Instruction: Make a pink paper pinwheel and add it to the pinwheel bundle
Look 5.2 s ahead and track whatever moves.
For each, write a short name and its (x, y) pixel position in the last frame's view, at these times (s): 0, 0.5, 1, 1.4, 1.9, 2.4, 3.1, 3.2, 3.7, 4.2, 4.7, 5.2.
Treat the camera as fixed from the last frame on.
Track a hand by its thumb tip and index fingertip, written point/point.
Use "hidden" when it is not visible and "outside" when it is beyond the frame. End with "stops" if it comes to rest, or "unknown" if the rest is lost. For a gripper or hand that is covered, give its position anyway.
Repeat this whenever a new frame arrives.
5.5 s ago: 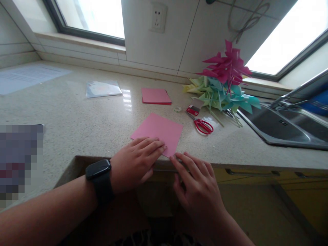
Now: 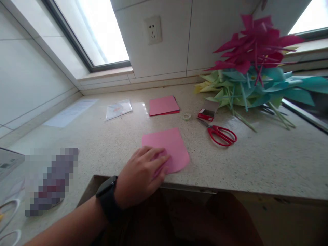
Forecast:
pink square paper sheet: (165, 149) (176, 165) (166, 163) (177, 164) (171, 160) (170, 166) (161, 150) stops
left hand: (166, 169)/(172, 157) (166, 179)/(177, 162) (167, 192)/(177, 167) (163, 190)/(179, 166) (165, 187)/(176, 166) (169, 201)/(166, 163) (159, 172)/(169, 159) (160, 171)/(169, 158) stops

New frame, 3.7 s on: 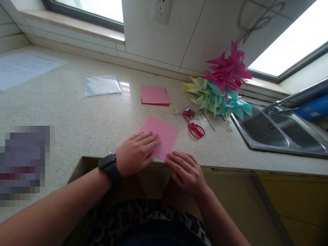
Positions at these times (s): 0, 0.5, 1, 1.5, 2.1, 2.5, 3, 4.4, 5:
left hand: (154, 153)/(162, 142) (154, 153)/(162, 142) (154, 153)/(162, 143) (154, 153)/(162, 143) (154, 153)/(162, 142) (155, 156)/(165, 147) (156, 163)/(165, 158) stops

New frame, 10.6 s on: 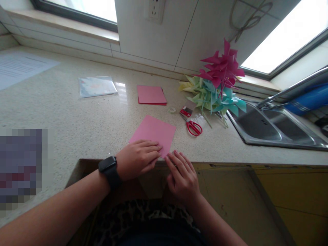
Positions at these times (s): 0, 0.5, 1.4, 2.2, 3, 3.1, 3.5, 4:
right hand: (172, 173)/(165, 159) (173, 172)/(165, 158) (172, 172)/(164, 158) (171, 171)/(164, 157) (167, 165)/(163, 150) (167, 166)/(163, 152) (169, 170)/(164, 155) (170, 169)/(164, 155)

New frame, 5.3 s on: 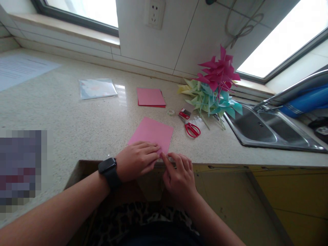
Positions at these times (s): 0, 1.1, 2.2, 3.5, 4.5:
left hand: (156, 162)/(161, 157) (155, 160)/(156, 157) (154, 158)/(159, 154) (153, 157)/(160, 151) (154, 160)/(158, 156)
right hand: (167, 168)/(162, 154) (160, 168)/(158, 146) (164, 167)/(160, 150) (167, 172)/(163, 157) (168, 172)/(163, 158)

